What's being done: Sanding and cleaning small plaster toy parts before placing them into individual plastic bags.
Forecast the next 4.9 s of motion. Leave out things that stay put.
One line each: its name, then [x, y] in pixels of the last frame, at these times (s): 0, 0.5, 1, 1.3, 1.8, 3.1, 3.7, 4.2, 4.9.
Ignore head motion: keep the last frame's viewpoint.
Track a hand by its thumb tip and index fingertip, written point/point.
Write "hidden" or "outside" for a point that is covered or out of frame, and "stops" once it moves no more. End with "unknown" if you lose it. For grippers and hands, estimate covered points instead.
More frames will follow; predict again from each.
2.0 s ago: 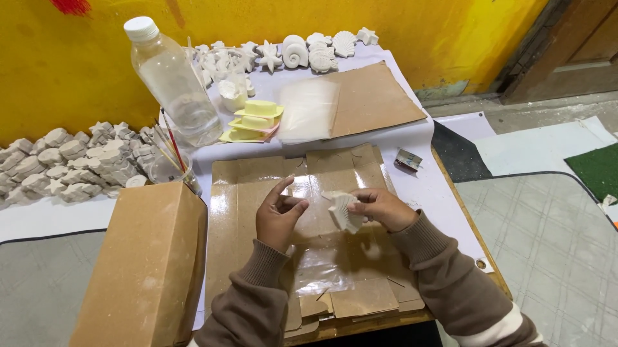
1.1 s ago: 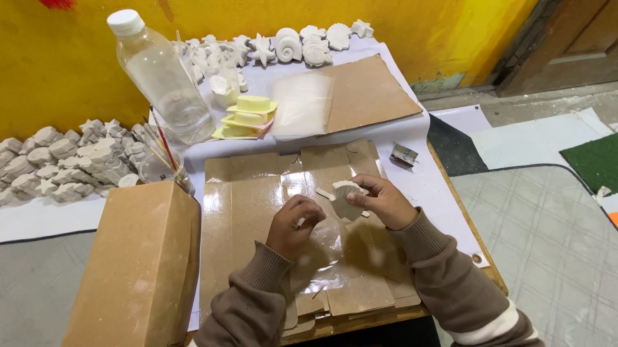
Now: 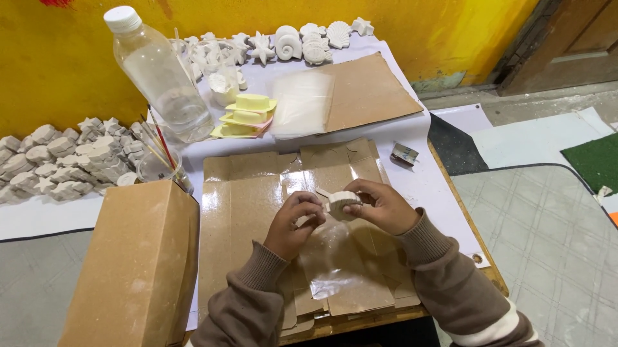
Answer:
white plaster scallop shell: [344, 203] [339, 202] [332, 206] [327, 206] [324, 211] [322, 218] [326, 219] [321, 213] [329, 213]
small clear plastic bag: [333, 256] [332, 256] [336, 260] [335, 260] [334, 260] [333, 260] [337, 262] [338, 253] [347, 265]
left hand: [325, 218]/[324, 219] [317, 209]/[311, 191] [333, 223]/[320, 186] [325, 216]/[314, 191] [326, 216]/[322, 195] [299, 205]/[299, 213] [322, 218]/[318, 202] [313, 208]/[307, 200] [304, 200]/[306, 195]
right hand: [343, 208]/[339, 196] [338, 208]/[338, 178] [331, 210]/[330, 194] [325, 215]/[320, 185] [331, 211]/[321, 198] [333, 216]/[328, 208] [334, 211]/[327, 207] [339, 204]/[339, 205] [333, 211]/[331, 197]

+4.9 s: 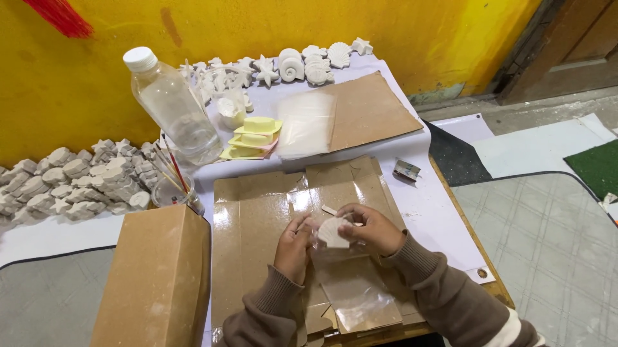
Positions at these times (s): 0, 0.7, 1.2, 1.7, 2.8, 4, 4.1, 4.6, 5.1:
small clear plastic bag: [353, 283] [344, 273] [341, 277] [341, 273] [349, 270] [333, 222] [330, 224] [329, 214] [340, 241]
left hand: [311, 221]/[312, 215] [311, 225]/[317, 230] [304, 227]/[309, 230] [299, 223]/[304, 227] [312, 221]/[315, 225] [311, 227]/[324, 220] [310, 224]/[323, 221] [326, 227]/[320, 212] [334, 238]/[324, 210]
right hand: [339, 230]/[336, 216] [340, 224]/[337, 210] [332, 231]/[326, 222] [345, 216]/[339, 205] [359, 208]/[357, 208] [340, 227]/[341, 201] [341, 229]/[336, 210] [340, 225]/[341, 200] [350, 209]/[351, 209]

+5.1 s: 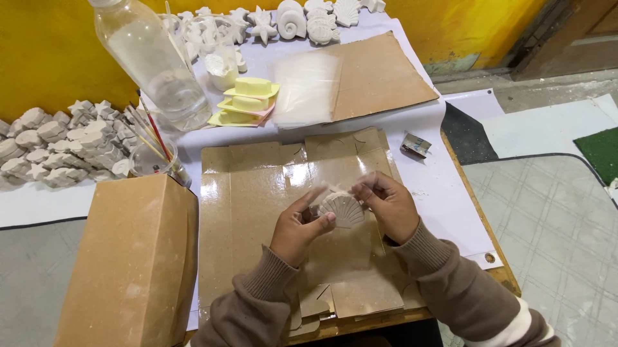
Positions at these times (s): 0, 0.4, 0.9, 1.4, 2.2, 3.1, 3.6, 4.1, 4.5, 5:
white plaster scallop shell: [341, 209] [356, 226] [329, 212] [339, 199] [329, 192] [330, 204] [326, 222] [327, 204] [328, 203] [325, 196]
small clear plastic bag: [342, 220] [360, 244] [318, 188] [335, 170] [301, 181] [316, 209] [304, 208] [315, 190] [311, 188] [297, 184]
left hand: [335, 217]/[325, 186] [340, 220]/[342, 212] [298, 196]/[300, 196] [318, 199]/[321, 198] [313, 204]/[304, 197] [306, 201]/[315, 203] [305, 198]/[313, 200] [310, 197]/[308, 194] [304, 198]/[307, 202] [296, 197]/[294, 199]
right hand: [355, 185]/[355, 186] [358, 184]/[356, 188] [329, 235]/[323, 195] [345, 199]/[347, 177] [344, 208]/[346, 177] [347, 196]/[338, 186] [336, 209]/[325, 200] [342, 198]/[337, 187] [344, 193]/[338, 180] [334, 211]/[339, 172]

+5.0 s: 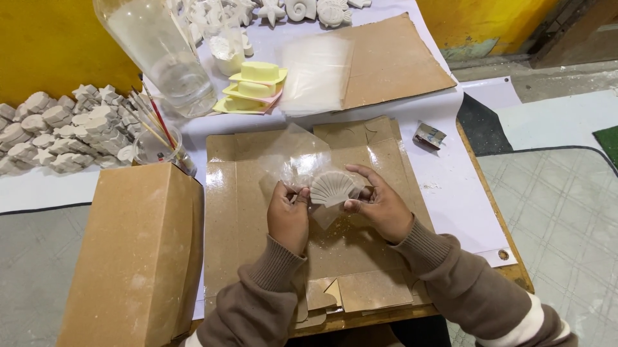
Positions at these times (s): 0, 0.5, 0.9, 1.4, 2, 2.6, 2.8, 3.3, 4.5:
white plaster scallop shell: [334, 189] [335, 195] [329, 209] [335, 200] [343, 205] [326, 206] [323, 208] [318, 212] [334, 215]
small clear plastic bag: [305, 175] [309, 176] [324, 177] [339, 159] [362, 166] [311, 176] [309, 180] [315, 182] [339, 190]
left hand: [304, 189]/[302, 191] [313, 190]/[307, 193] [308, 184]/[313, 185] [336, 211]/[314, 167] [340, 215]/[339, 190] [308, 187]/[319, 184] [312, 191]/[324, 188] [287, 188]/[301, 171] [322, 194]/[321, 194]
right hand: [344, 204]/[349, 163] [341, 205]/[342, 170] [341, 212]/[334, 192] [364, 181]/[363, 184] [387, 179]/[385, 157] [356, 188]/[350, 179] [346, 201]/[343, 190] [347, 195]/[345, 193] [371, 184]/[368, 180]

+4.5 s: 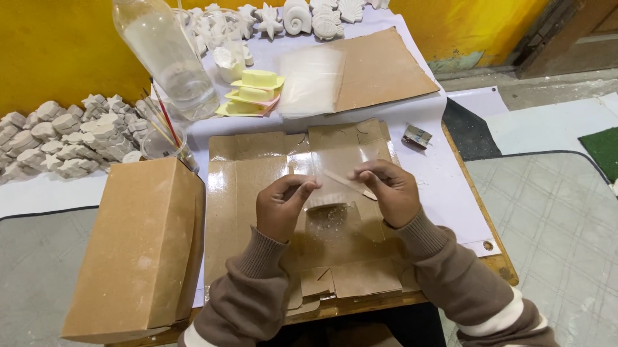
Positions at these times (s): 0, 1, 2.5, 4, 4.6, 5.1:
white plaster scallop shell: [326, 200] [329, 201] [332, 199] [339, 198] stops
small clear plastic bag: [330, 177] [332, 177] [334, 188] [339, 193] [344, 197] [340, 199]
left hand: [315, 181]/[314, 181] [321, 191]/[308, 172] [308, 182]/[311, 184] [334, 212]/[335, 185] [327, 209]/[330, 201] [331, 202]/[330, 194]
right hand: [359, 172]/[357, 168] [361, 175]/[361, 166] [350, 181]/[346, 182] [358, 174]/[349, 168] [356, 174]/[349, 169] [344, 205]/[338, 184]

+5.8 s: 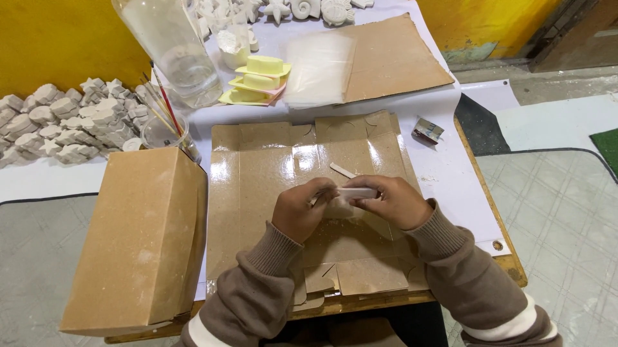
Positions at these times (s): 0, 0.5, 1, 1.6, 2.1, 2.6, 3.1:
white plaster scallop shell: [343, 203] [342, 203] [343, 205] [344, 209] [345, 210] [338, 199] [339, 191]
left hand: [331, 193]/[334, 188] [340, 198]/[335, 178] [331, 191]/[331, 179] [324, 193]/[323, 180] [333, 221]/[337, 206] [343, 205]/[333, 192] [333, 188]/[326, 182]

